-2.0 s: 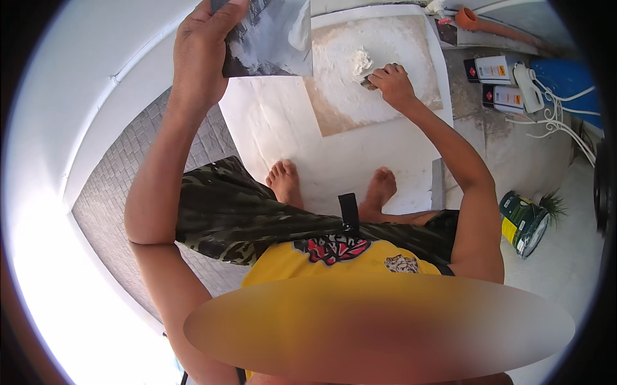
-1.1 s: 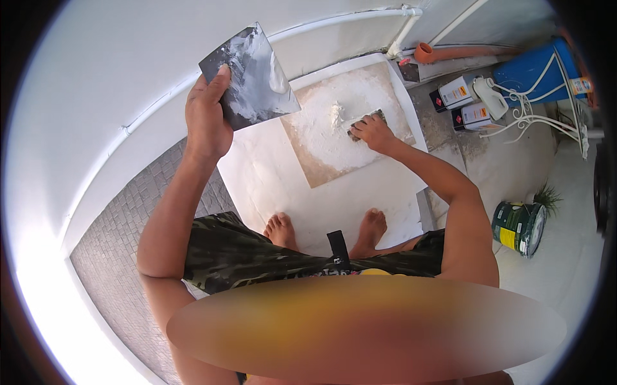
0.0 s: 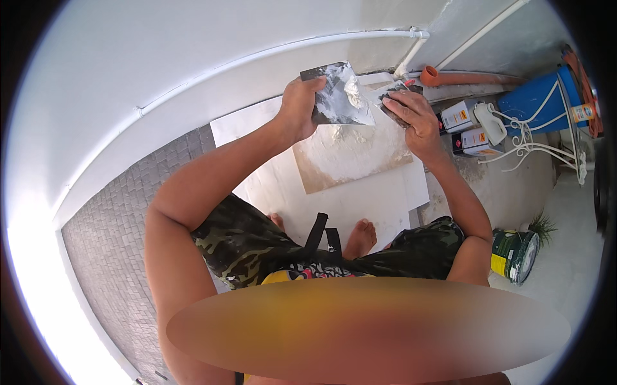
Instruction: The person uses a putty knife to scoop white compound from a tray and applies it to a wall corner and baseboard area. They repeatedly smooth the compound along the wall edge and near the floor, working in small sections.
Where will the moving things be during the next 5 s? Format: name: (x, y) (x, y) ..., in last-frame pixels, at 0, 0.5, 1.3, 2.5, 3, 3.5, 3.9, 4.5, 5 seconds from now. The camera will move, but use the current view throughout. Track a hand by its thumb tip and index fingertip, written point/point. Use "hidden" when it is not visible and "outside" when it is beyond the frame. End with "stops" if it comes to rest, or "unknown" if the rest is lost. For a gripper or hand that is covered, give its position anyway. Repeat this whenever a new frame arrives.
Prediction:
dark steel putty scraper blade: (335, 94) (320, 87) (300, 41) (319, 71) (328, 77) (314, 73) (307, 79) (306, 83) (297, 74)
rusty metal putty scraper blade: (391, 101) (367, 110) (371, 109) (359, 101) (359, 96) (377, 85) (368, 91) (356, 101) (372, 91)
left hand: (322, 78)/(331, 78) (313, 67)/(320, 65) (283, 29)/(285, 28) (303, 51)/(310, 50) (323, 61)/(324, 60) (297, 61)/(308, 60) (296, 61)/(303, 59) (296, 66)/(305, 66) (282, 59)/(290, 56)
right hand: (409, 116)/(387, 98) (393, 119)/(366, 114) (381, 116)/(368, 110) (391, 113)/(362, 106) (387, 107)/(363, 102) (393, 101)/(370, 79) (397, 104)/(364, 91) (392, 113)/(364, 106) (400, 102)/(369, 88)

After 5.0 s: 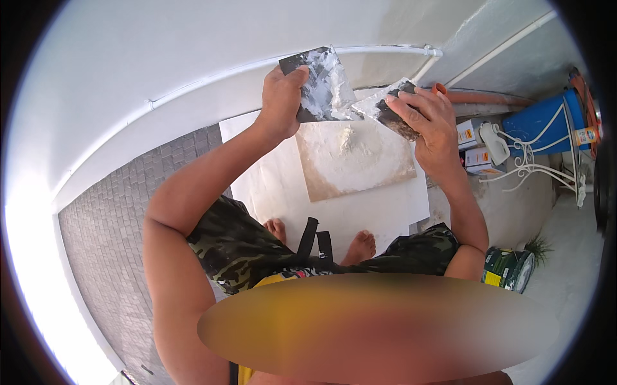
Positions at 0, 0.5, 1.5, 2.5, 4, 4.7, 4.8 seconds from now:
dark steel putty scraper blade: (318, 86) (311, 85) (337, 82) (322, 86) (294, 52) (310, 101) (315, 113)
rusty metal putty scraper blade: (390, 110) (378, 111) (362, 109) (379, 117) (379, 102) (429, 56) (426, 50)
left hand: (305, 69)/(312, 67) (305, 68)/(308, 67) (323, 68)/(329, 77) (307, 67)/(320, 66) (267, 45)/(283, 35) (276, 74)/(301, 70) (281, 78)/(308, 78)
right hand: (416, 122)/(389, 106) (396, 125)/(369, 115) (375, 123)/(356, 117) (397, 135)/(368, 124) (390, 119)/(367, 107) (441, 51)/(437, 51) (437, 46)/(433, 47)

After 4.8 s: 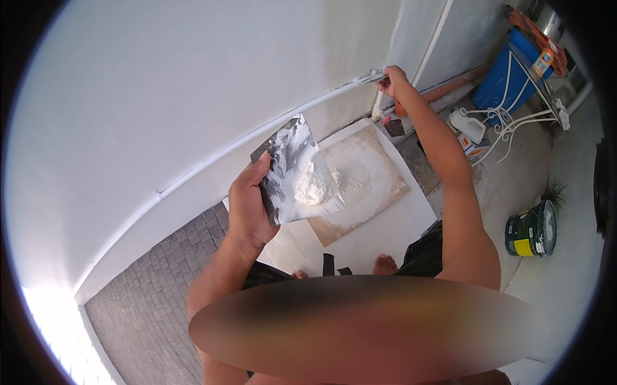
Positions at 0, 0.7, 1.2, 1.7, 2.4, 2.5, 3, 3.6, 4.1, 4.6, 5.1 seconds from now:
dark steel putty scraper blade: (297, 173) (295, 171) (293, 175) (291, 181) (295, 180) (287, 169) (259, 151) (290, 168) (294, 165) (269, 147) (260, 125)
rusty metal putty scraper blade: (374, 77) outside (398, 45) (375, 72) (362, 91) (358, 97) (335, 134) (380, 66) outside (322, 45) (323, 154)
left hand: (263, 154)/(283, 148) (266, 150)/(285, 147) (265, 155)/(285, 153) (266, 160)/(283, 156) (270, 158)/(288, 154) (261, 154)/(279, 148) (239, 146)/(254, 137) (267, 151)/(284, 146) (274, 149)/(289, 145) (249, 139)/(264, 130) (245, 144)/(260, 121)
right hand: (382, 69)/(379, 71) outside (409, 42)/(407, 40) (373, 63)/(374, 63) outside outside (348, 137)/(324, 119) (381, 54)/(378, 54) outside (342, 64)/(326, 55) (345, 144)/(334, 142)

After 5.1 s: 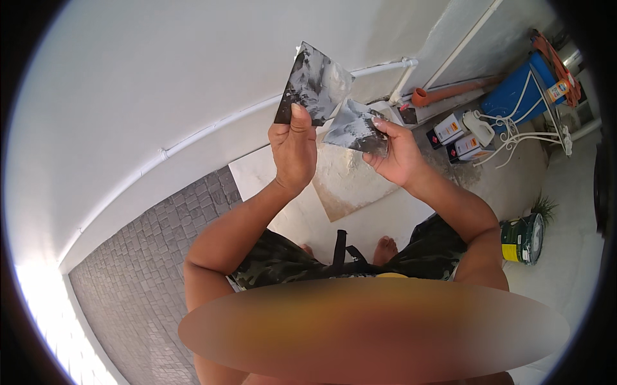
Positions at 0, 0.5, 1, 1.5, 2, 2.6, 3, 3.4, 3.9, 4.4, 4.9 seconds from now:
dark steel putty scraper blade: (313, 87) (334, 127) (311, 109) (273, 20) outside outside outside outside stops
rusty metal putty scraper blade: (357, 128) (409, 103) (377, 146) (421, 67) (433, 42) (417, 54) (403, 49) (389, 41) (407, 34) (420, 51) (395, 70)
left hand: (296, 103)/(311, 82) (317, 111)/(332, 112) (287, 99)/(302, 90) outside outside outside outside outside stops
right hand: (381, 123)/(369, 118) (419, 123)/(411, 100) (394, 131)/(374, 131) (421, 76)/(420, 70) (430, 45)/(434, 40) (409, 56)/(419, 49) (395, 60)/(404, 49) (382, 51)/(394, 41) (398, 42)/(410, 33) (414, 54)/(419, 46) (396, 68)/(391, 70)

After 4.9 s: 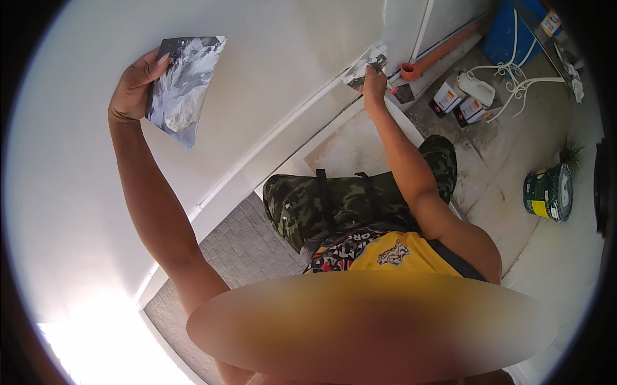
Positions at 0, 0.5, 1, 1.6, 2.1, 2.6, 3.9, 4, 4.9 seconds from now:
dark steel putty scraper blade: (184, 87) (193, 81) (195, 84) (205, 77) (193, 73) (276, 137) (300, 207) stops
rusty metal putty scraper blade: (365, 67) (367, 54) (373, 54) (370, 6) (410, 45) (330, 156) (386, 31) (379, 27) (338, 20)
left hand: (164, 56)/(182, 46) (171, 49)/(189, 41) (171, 50)/(193, 38) (178, 42)/(199, 38) (167, 45)/(186, 41) (260, 133)/(272, 127) (293, 199)/(303, 201) (292, 199)/(303, 202) (292, 200)/(299, 203)
right hand: (365, 66)/(362, 68) (370, 40)/(370, 41) (376, 45)/(375, 47) outside (427, 48)/(419, 41) (334, 166)/(328, 142) (381, 38)/(386, 25) (373, 37)/(382, 23) (329, 39)/(345, 20)

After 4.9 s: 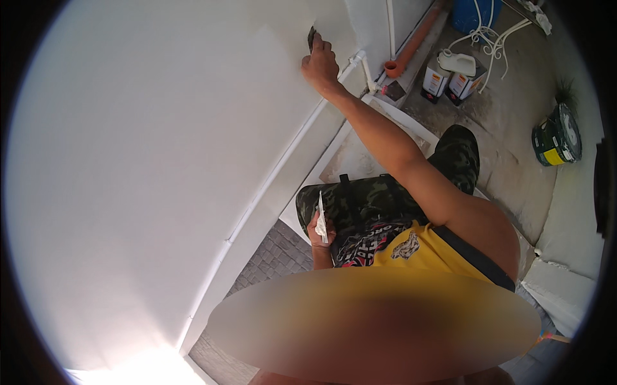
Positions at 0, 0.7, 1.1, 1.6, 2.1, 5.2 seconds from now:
dark steel putty scraper blade: (321, 218) (329, 206) (316, 192) (174, 123) (165, 117) hidden
rusty metal putty scraper blade: (311, 39) (354, 23) (326, 66) (361, 84) (359, 93) (336, 62)
left hand: (315, 211)/(322, 212) (316, 204)/(323, 195) (299, 189)/(306, 178) (143, 104)/(159, 85) (140, 101)/(152, 84) unknown
right hand: (309, 58)/(318, 37) (350, 33)/(352, 20) (323, 79)/(325, 64) (358, 83)/(358, 80) (360, 92)/(358, 91) (334, 56)/(332, 50)

